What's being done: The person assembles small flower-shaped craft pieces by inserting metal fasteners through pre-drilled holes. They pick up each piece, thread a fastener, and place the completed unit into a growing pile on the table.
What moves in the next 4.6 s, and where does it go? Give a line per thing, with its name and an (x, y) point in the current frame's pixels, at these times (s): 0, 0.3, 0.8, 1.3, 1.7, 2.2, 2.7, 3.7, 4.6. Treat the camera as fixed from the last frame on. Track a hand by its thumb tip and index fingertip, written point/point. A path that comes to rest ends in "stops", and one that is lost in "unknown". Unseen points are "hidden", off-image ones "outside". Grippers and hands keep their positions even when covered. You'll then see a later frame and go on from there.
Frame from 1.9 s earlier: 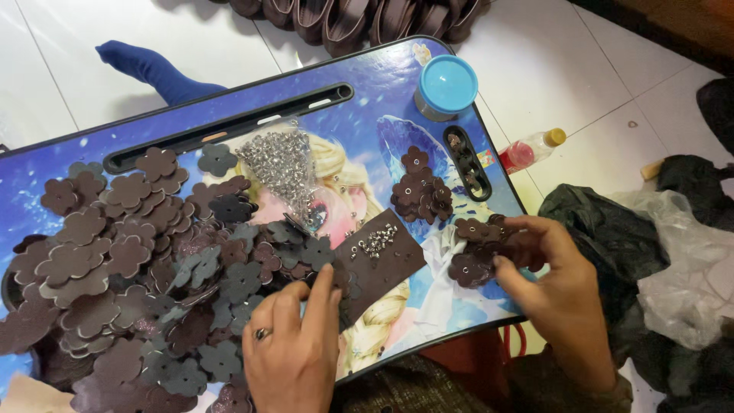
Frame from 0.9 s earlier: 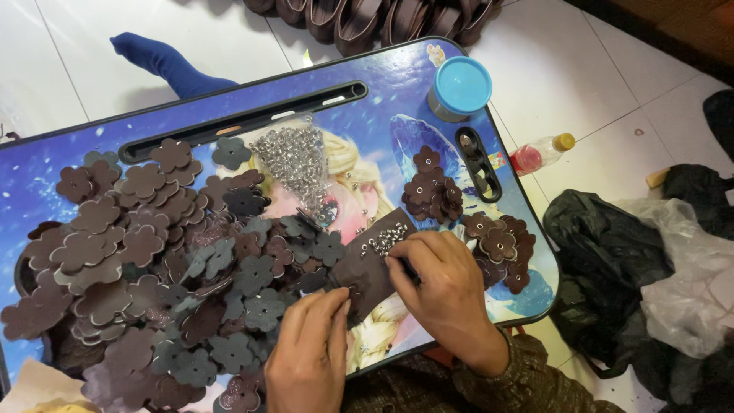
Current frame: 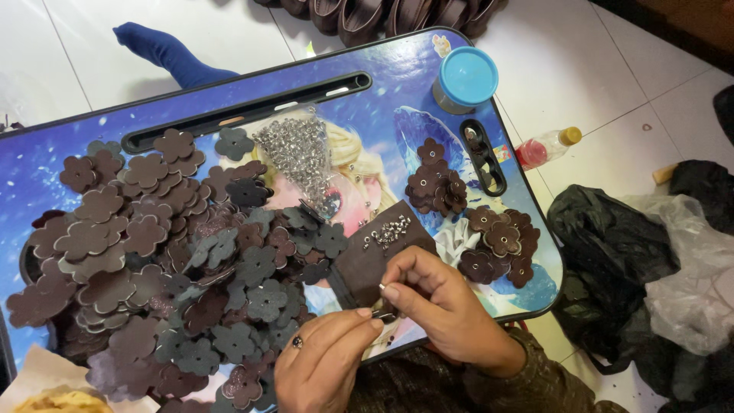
brown leather flower piece: (384, 312) (389, 313) (382, 308) (370, 304) (367, 304) (375, 305) (386, 307) (388, 335) (504, 229)
left hand: (374, 330)/(372, 318) (374, 320)/(367, 293) (380, 320)/(364, 297) (347, 316)/(326, 281) (358, 317)/(313, 272) (362, 323)/(318, 275) (371, 328)/(306, 274) (384, 349)/(345, 274) (376, 286)/(360, 254)
right hand: (390, 293)/(390, 286) (399, 295)/(399, 287) (392, 299)/(393, 290) (402, 294)/(403, 284) (384, 319)/(384, 305) (387, 317)/(391, 309) (393, 317)/(398, 299) (402, 344)/(392, 315) (452, 253)/(461, 237)

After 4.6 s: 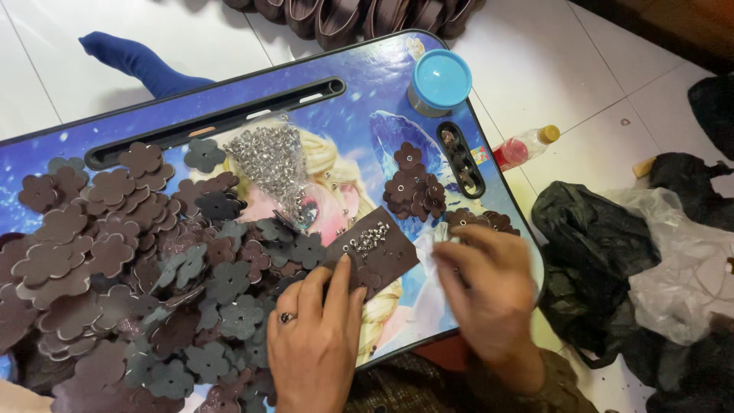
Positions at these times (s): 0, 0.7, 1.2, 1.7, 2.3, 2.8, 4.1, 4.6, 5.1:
brown leather flower piece: (366, 279) (347, 296) (351, 296) (351, 298) (355, 301) (355, 307) (367, 315) (372, 311) (370, 318)
left hand: (360, 292)/(343, 261) (339, 313)/(323, 285) (339, 315)/(326, 282) (339, 317)/(322, 275) (347, 315)/(329, 275) (351, 323)/(339, 280) (359, 324)/(315, 273) (329, 312)/(307, 267) (355, 318)/(308, 267)
right hand: (435, 257)/(443, 240) (372, 266)/(374, 252) (389, 265)/(389, 251) (382, 262)/(380, 247) (368, 309)/(368, 296) (372, 311)/(376, 295) (394, 321)/(386, 277) (411, 307)/(392, 266) (389, 321)/(383, 271)

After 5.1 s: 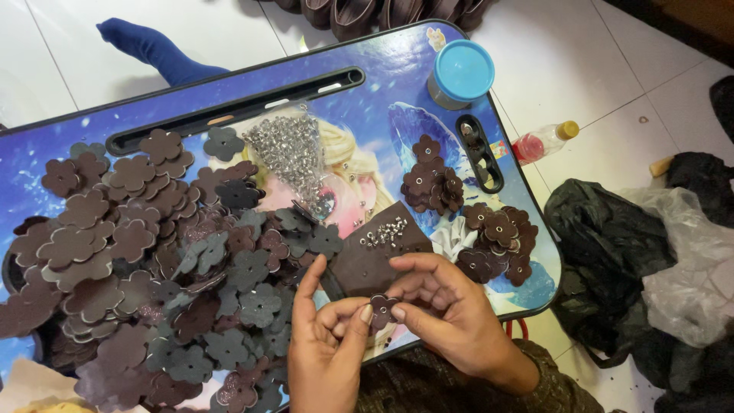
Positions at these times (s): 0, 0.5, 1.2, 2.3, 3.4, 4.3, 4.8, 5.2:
brown leather flower piece: (382, 311) (380, 321) (389, 309) (450, 248) hidden hidden hidden hidden
brown leather flower piece: hidden hidden hidden hidden (333, 251) (370, 296) stops
left hand: (366, 311)/(320, 259) (373, 319)/(339, 270) (383, 319)/(344, 263) (347, 301)/(329, 269) (336, 260)/(328, 238) (352, 289)/(350, 268) (359, 294)/(358, 273) (377, 302)/(370, 271)
right hand: (400, 314)/(395, 265) (395, 324)/(388, 277) (414, 306)/(404, 257) (448, 256)/(458, 209) (404, 256)/(405, 244) (389, 304)/(387, 294) (387, 305)/(388, 294) (392, 302)/(401, 269)

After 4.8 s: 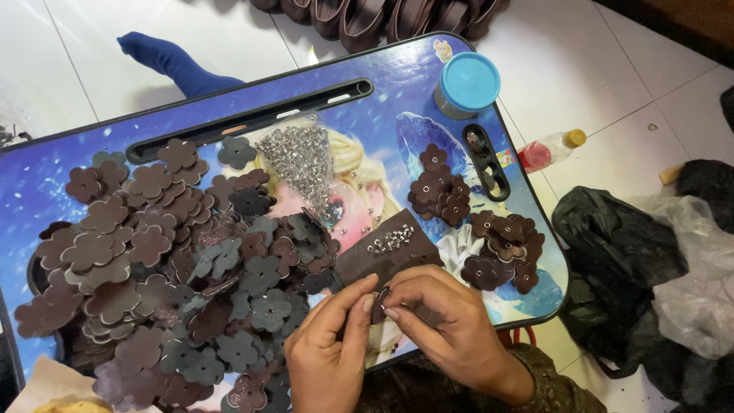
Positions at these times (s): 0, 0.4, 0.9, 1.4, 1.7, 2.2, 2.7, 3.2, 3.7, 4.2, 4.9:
brown leather flower piece: (381, 302) (382, 300) (384, 309) (393, 305) (394, 305) (452, 258) hidden hidden hidden hidden hidden
brown leather flower piece: hidden hidden hidden hidden hidden hidden hidden (237, 279) (319, 294) (391, 314) (394, 300)
left hand: (366, 300)/(365, 279) (384, 308)/(377, 277) (380, 320)/(372, 274) (367, 310)/(356, 267) (378, 319)/(354, 262) (339, 317)/(317, 274) (283, 283)/(275, 270) (270, 280)/(249, 265) (308, 310)/(322, 306) (382, 347)/(388, 334) (383, 320)/(378, 301)
right hand: (394, 312)/(395, 300) (399, 308)/(407, 276) (405, 326)/(405, 290) (417, 316)/(410, 273) (400, 317)/(402, 275) (447, 270)/(448, 248) (409, 250)/(410, 238) (408, 246)/(409, 234) (409, 269)/(411, 260) (423, 308)/(417, 302) (406, 315)/(408, 304)

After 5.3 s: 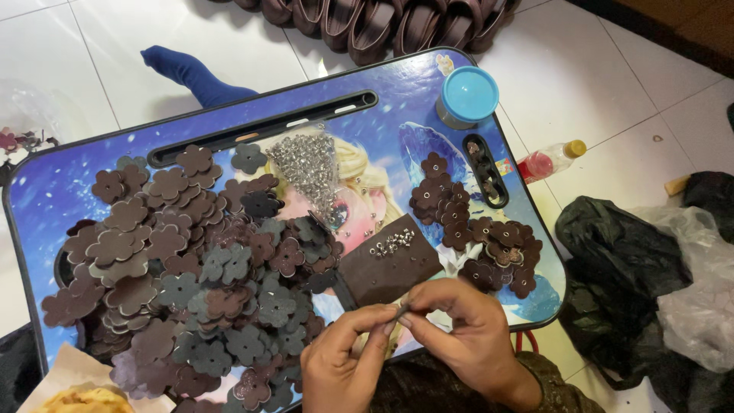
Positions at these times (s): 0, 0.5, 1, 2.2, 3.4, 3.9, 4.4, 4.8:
brown leather flower piece: (400, 309) (390, 312) (384, 330) (504, 250) hidden hidden hidden hidden
bunch of brown flowers with eyelets: (439, 198) (439, 198) (439, 198) (439, 198) (449, 191) (439, 183) (421, 150) (421, 150)
left hand: (385, 326)/(388, 312) (377, 317)/(371, 298) (383, 337)/(378, 299) (382, 331)/(373, 297) (327, 363)/(330, 352) (326, 363)/(323, 348) (304, 391)/(294, 390) (326, 397)/(317, 387)
right hand: (408, 319)/(416, 300) (413, 316)/(406, 284) (404, 331)/(397, 302) (488, 255)/(500, 228) (449, 184)/(461, 162) (436, 230)/(429, 169) (449, 246)/(441, 208) (360, 356)/(356, 325)

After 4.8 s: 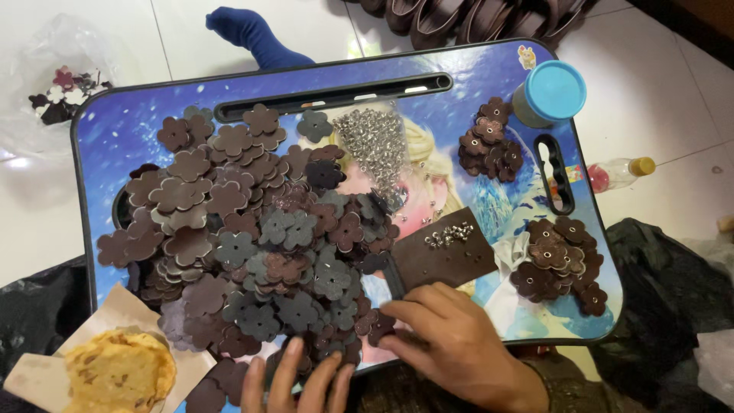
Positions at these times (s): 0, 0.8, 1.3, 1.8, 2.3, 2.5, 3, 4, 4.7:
brown flower piece with grey back: (375, 326) (409, 309) (418, 295) (425, 293) (422, 292) (424, 292) (437, 300) (430, 327) (491, 296)
left hand: (341, 379)/(334, 367) (402, 321)/(393, 289) (406, 307)/(405, 288) (407, 304)/(401, 284) (409, 307)/(404, 287) (412, 308)/(407, 289) (421, 311)/(423, 296) (406, 335)/(412, 306) (420, 337)/(420, 325)
right hand: (389, 343)/(390, 312) (443, 303)/(441, 288) (465, 243)/(467, 230) (445, 309)/(444, 297) (436, 306)/(437, 294) (435, 305)/(439, 292) (442, 309)/(439, 284) (435, 333)/(432, 316) (483, 312)/(484, 291)

